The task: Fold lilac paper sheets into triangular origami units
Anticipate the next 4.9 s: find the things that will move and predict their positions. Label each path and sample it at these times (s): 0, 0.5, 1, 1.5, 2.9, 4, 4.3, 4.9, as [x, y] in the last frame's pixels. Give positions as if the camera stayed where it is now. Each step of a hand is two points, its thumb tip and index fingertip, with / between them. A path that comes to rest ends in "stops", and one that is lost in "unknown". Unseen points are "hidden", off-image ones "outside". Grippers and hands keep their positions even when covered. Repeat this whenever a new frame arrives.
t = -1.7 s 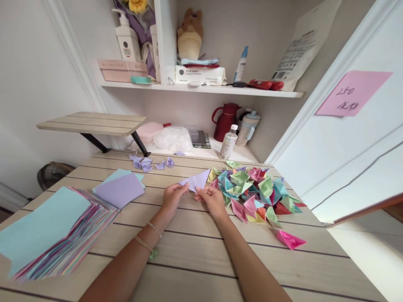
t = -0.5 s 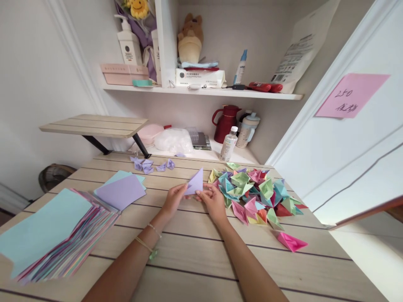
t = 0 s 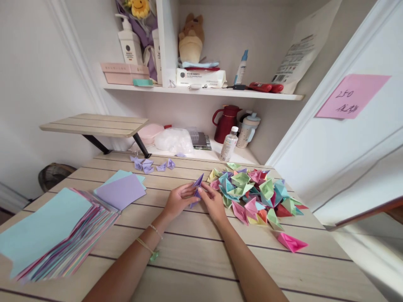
lilac folded origami paper: [197, 189] [199, 191] [199, 190] [197, 194] [204, 196] [203, 201] [201, 202] [193, 186]
left hand: [198, 200]/[195, 184] [196, 198]/[195, 185] [196, 196]/[196, 185] [193, 198]/[196, 182] [198, 206]/[202, 188] [194, 191]/[196, 187] [195, 193]/[196, 193] [184, 184]/[184, 182]
right hand: [199, 191]/[199, 182] [199, 191]/[198, 183] [199, 191]/[198, 183] [202, 193]/[197, 183] [204, 198]/[202, 190] [202, 198]/[199, 193] [201, 197]/[202, 186] [206, 188]/[208, 178]

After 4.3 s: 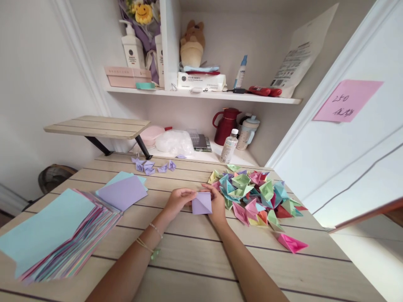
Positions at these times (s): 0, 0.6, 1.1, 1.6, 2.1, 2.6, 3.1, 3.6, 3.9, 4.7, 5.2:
lilac folded origami paper: [202, 203] [194, 187] [203, 186] [201, 186] [200, 192] [198, 191] [197, 186] [197, 184] [197, 186] [196, 185] [199, 191]
left hand: [196, 195]/[197, 194] [186, 186]/[185, 183] [198, 196]/[197, 193] [197, 194]/[194, 192] [195, 192]/[194, 189] [192, 189]/[190, 190] [190, 188]/[191, 188] [196, 194]/[195, 196] [197, 194]/[196, 197] [190, 189]/[187, 190] [191, 189]/[192, 187]
right hand: [203, 198]/[203, 187] [207, 189]/[209, 179] [208, 188]/[211, 181] [206, 190]/[209, 181] [198, 196]/[202, 185] [201, 193]/[206, 182] [203, 191]/[207, 182] [199, 197]/[203, 185] [205, 191]/[208, 185] [203, 191]/[204, 194] [205, 193]/[204, 188]

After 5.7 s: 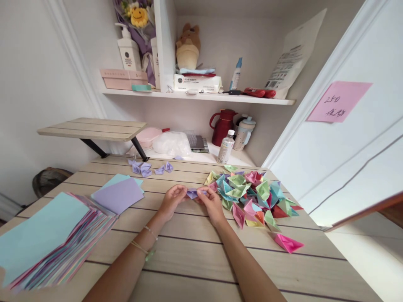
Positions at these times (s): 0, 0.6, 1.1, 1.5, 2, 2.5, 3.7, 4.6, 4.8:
lilac folded origami paper: [193, 194] [192, 195] [191, 196] [194, 196] [194, 197] [197, 201] [197, 199] [194, 196] [193, 200]
left hand: [188, 192]/[188, 190] [188, 193]/[190, 190] [186, 191]/[189, 190] [191, 197]/[190, 192] [193, 200]/[192, 194] [192, 197]/[191, 199] [191, 196]/[191, 195] stops
right hand: [199, 193]/[199, 191] [200, 194]/[198, 192] [194, 200]/[196, 190] [197, 201]/[195, 190] [196, 198]/[194, 199] [199, 195]/[200, 200] [198, 197]/[208, 181] [205, 190]/[205, 181] [202, 192]/[201, 184]

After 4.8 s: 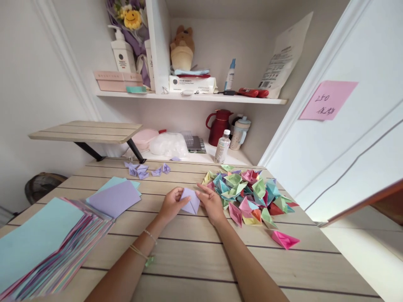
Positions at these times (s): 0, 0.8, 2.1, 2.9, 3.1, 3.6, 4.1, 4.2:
lilac folded origami paper: [190, 200] [195, 198] [192, 190] [192, 189] [191, 188] [192, 192] stops
left hand: [190, 198]/[188, 195] [189, 199]/[187, 192] [184, 192]/[184, 186] [184, 192]/[184, 192] [185, 193]/[184, 190] [187, 197]/[186, 194] stops
right hand: [199, 193]/[198, 184] [197, 194]/[197, 189] [197, 195]/[197, 189] [197, 194]/[195, 191] [197, 196]/[197, 190] [197, 195]/[197, 195] [197, 194]/[198, 187] [198, 194]/[196, 185]

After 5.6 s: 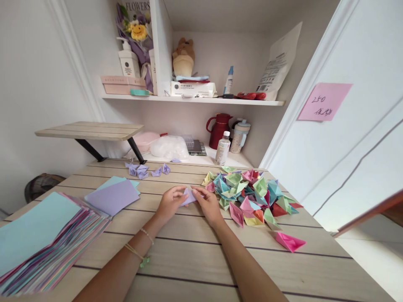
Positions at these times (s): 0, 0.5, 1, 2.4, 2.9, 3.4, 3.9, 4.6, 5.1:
lilac folded origami paper: [188, 196] [197, 189] [197, 189] [193, 189] [193, 187] [193, 188] [194, 188] [186, 199] [187, 200]
left hand: [189, 196]/[186, 189] [188, 196]/[188, 192] [187, 193]/[188, 196] [188, 196]/[190, 198] [187, 194]/[187, 187] [189, 195]/[188, 188] [189, 196]/[188, 189] [189, 195]/[194, 197] [190, 198]/[192, 200]
right hand: [193, 195]/[191, 188] [195, 194]/[199, 184] [196, 193]/[200, 184] [204, 186]/[197, 195] [194, 196]/[193, 186] [195, 195]/[193, 189] [195, 195]/[193, 188] [194, 201]/[185, 191] [192, 197]/[190, 194]

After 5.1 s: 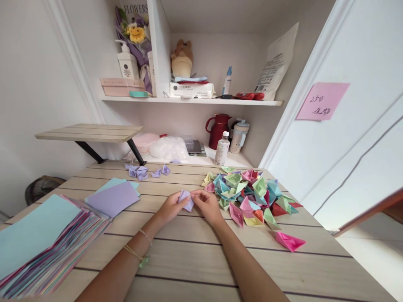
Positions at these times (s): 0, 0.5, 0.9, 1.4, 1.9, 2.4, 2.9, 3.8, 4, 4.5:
lilac folded origami paper: [186, 200] [181, 198] [186, 193] [187, 199] [189, 198] [192, 197] [191, 198] [189, 203] [184, 190] [190, 189]
left hand: [190, 198]/[192, 201] [182, 190]/[185, 193] [184, 193]/[181, 191] [184, 195]/[184, 196] [187, 197]/[185, 195] [188, 200]/[186, 198] [188, 198]/[185, 194] [188, 199]/[186, 197] [182, 191]/[180, 189] [188, 197]/[185, 187]
right hand: [191, 198]/[190, 194] [187, 205]/[184, 196] [193, 201]/[190, 193] [193, 199]/[192, 196] [193, 197]/[192, 194] [196, 193]/[195, 196] [195, 193]/[194, 188] [193, 194]/[193, 197] [187, 201]/[191, 194] [196, 192]/[193, 191]

